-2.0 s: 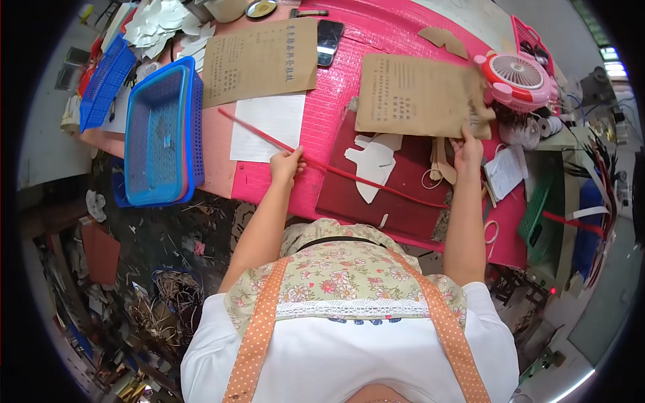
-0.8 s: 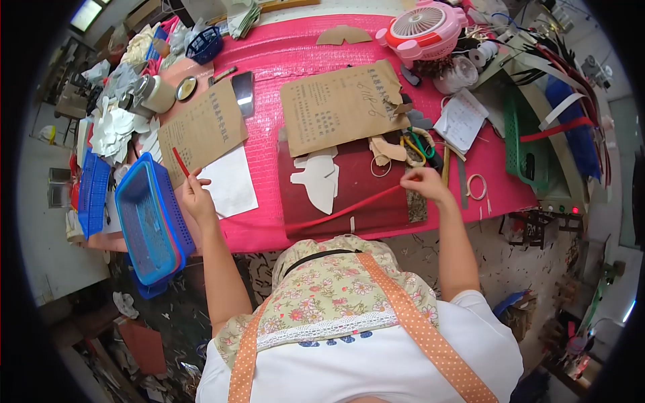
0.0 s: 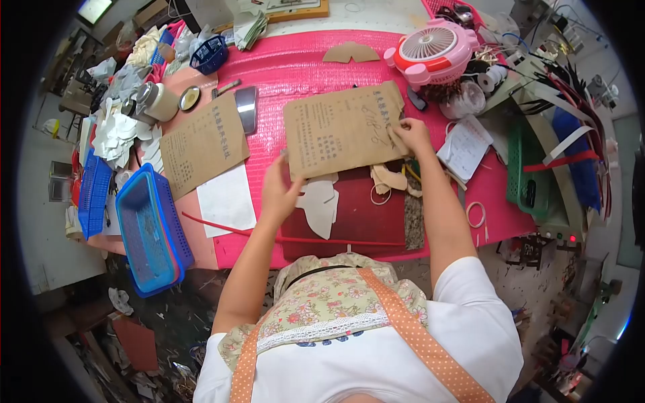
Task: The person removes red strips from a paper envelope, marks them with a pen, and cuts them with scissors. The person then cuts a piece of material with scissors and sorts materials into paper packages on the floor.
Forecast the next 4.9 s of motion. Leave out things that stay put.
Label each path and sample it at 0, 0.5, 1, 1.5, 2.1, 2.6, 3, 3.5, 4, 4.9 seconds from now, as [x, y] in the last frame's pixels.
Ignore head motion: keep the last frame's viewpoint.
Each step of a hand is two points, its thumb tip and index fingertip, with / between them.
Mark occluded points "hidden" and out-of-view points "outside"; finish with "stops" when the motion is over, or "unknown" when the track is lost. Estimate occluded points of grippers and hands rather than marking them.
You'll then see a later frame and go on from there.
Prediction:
brown paper envelope with handwriting: [345, 129] [340, 132] [305, 151] [334, 151] [337, 96] [331, 94] [327, 97] [313, 116] stops
bundle of orange-red strips: hidden hidden hidden hidden hidden [350, 165] [346, 138] [350, 197] [325, 219] [290, 217]
left hand: [301, 177]/[282, 155] [327, 149]/[305, 143] [285, 127]/[288, 123] [301, 119]/[310, 107] [332, 99]/[338, 90] [339, 105]/[344, 98] [321, 83]/[321, 76] [330, 194]/[327, 196] [330, 219]/[336, 203] [292, 211]/[295, 196]
right hand: [393, 129]/[402, 123] [367, 136]/[372, 128] [310, 182]/[310, 168] [318, 118]/[312, 106] [328, 103]/[325, 97] [327, 131]/[327, 131] [340, 146]/[338, 153] [353, 221]/[352, 226] [340, 249]/[341, 253] [309, 244]/[312, 246]

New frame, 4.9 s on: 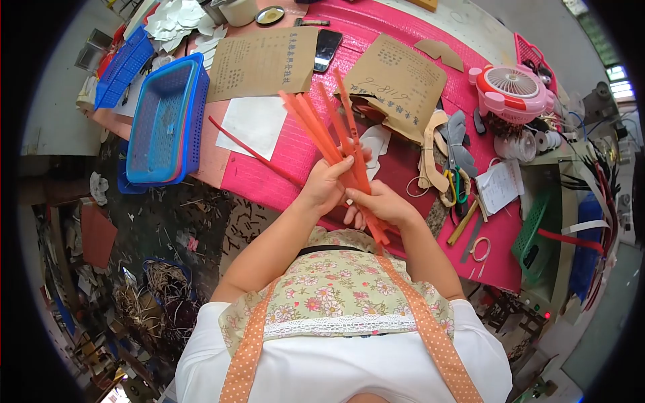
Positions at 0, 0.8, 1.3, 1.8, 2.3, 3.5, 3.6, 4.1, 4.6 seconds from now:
bundle of orange-red strips: [343, 161] [328, 131] [326, 129] [331, 135] [329, 138] [338, 147] [340, 147] [346, 153] [343, 156]
left hand: [352, 156]/[357, 143] [336, 133]/[350, 136] [333, 134]/[343, 135] [342, 148]/[346, 145] [338, 143]/[344, 141] [347, 155]/[352, 155] [346, 151]/[353, 153] [359, 170]/[362, 154] [346, 154]/[357, 147]
right hand: [349, 196]/[346, 202] [361, 126]/[366, 121] [358, 118]/[361, 121] [362, 125]/[362, 120] [367, 125]/[364, 122] [358, 125]/[356, 121] [366, 123]/[359, 120] [401, 117]/[380, 125] [390, 116]/[359, 118]

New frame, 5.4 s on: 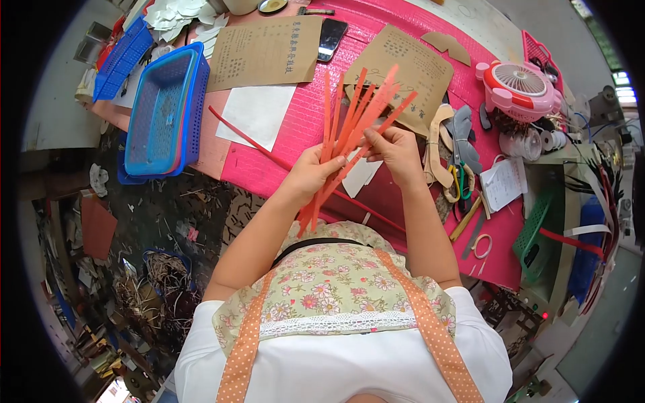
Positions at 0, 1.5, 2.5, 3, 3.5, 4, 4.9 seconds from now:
long dark red strip: [288, 167] [298, 213] [428, 270] [451, 259] [425, 286] [410, 248] [454, 270]
bundle of orange-red strips: [338, 146] [295, 114] stops
single orange-red strip: [368, 146] [396, 195] stops
left hand: [345, 157]/[349, 147] [253, 141]/[253, 145] [416, 243]/[418, 244] [426, 244]/[428, 245] [415, 219]/[416, 218] [208, 141]/[212, 132] [438, 259]/[433, 246]
right hand: [369, 127]/[364, 134] [373, 280]/[370, 274] [449, 246]/[448, 245] [462, 248]/[463, 241] [462, 237]/[463, 234] [507, 259]/[503, 261] [438, 266]/[442, 253]

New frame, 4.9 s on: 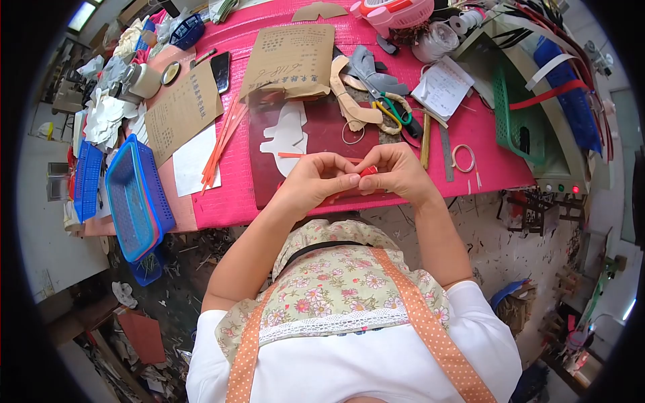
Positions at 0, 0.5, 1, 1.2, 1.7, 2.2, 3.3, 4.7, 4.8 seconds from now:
long dark red strip: [361, 176] [328, 162] [321, 168] [329, 168] [323, 195] [296, 246] [259, 311] [332, 165] [332, 160]
scissors with yellow and green handles: [384, 104] [384, 104] [392, 101] [417, 119] [377, 207] [340, 248] [289, 273] [392, 137] [391, 136]
left hand: [358, 180]/[352, 173] [325, 163]/[330, 160] [319, 171]/[321, 170] [327, 171]/[330, 167] [319, 201]/[320, 195] [295, 252]/[296, 247] [259, 314]/[256, 307] [270, 174]/[274, 171] [266, 166]/[269, 162]
right hand: [359, 186]/[359, 172] [381, 115]/[385, 102] [404, 113]/[407, 100] [419, 133]/[426, 117] [378, 233]/[378, 203] [344, 276]/[339, 235] [295, 303]/[303, 292] [393, 159]/[392, 147] [392, 156]/[392, 145]

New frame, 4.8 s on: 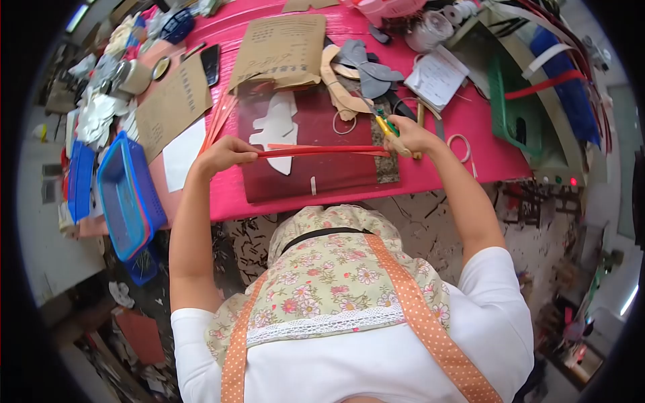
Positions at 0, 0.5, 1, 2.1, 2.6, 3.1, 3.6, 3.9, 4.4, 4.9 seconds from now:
long dark red strip: [322, 150] [323, 145] [321, 138] [327, 138] [327, 141] [329, 144] [329, 144] [329, 143] [327, 141] [347, 126]
scissors with yellow and green handles: [384, 125] [384, 129] [382, 131] [382, 130] [382, 130] [383, 131] [385, 132] [384, 132] [395, 134] [358, 189]
left hand: [254, 157]/[258, 154] [259, 137]/[260, 137] [256, 136]/[260, 134] [273, 147]/[269, 142] [265, 143]/[271, 135] [262, 145]/[264, 142] [260, 145]/[261, 141] [260, 146]/[261, 139] [260, 145]/[261, 140] [312, 152]/[313, 154]
right hand: [385, 145]/[385, 134] [384, 145]/[388, 131] [380, 148]/[383, 130] [380, 147]/[382, 128] [380, 147]/[383, 132] [384, 147]/[385, 129] [381, 146]/[386, 131] [380, 148]/[384, 130] [385, 142]/[392, 124] [341, 202]/[355, 199]

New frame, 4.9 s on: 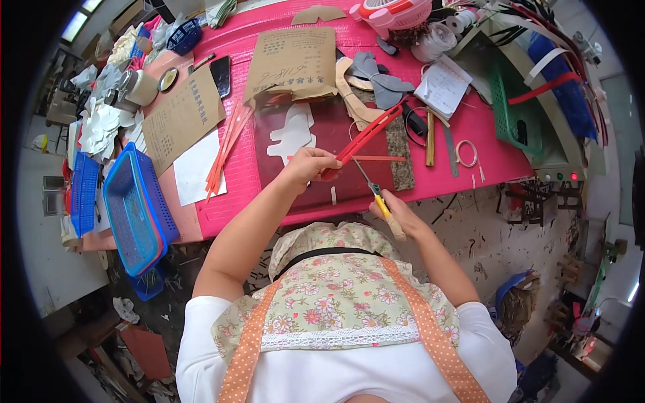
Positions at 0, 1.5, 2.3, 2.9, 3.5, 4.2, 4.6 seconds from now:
scissors with yellow and green handles: [378, 196] [426, 186] [438, 139] stops
left hand: [339, 161]/[338, 163] [261, 215]/[258, 230] [266, 198]/[261, 196] [434, 170]/[430, 172] [436, 168]/[429, 157] stops
right hand: [366, 209]/[378, 206] [432, 173]/[426, 178] [457, 156]/[466, 149] [493, 206]/[495, 204] [529, 184]/[531, 182] [529, 180]/[531, 180] [535, 181]/[535, 181]

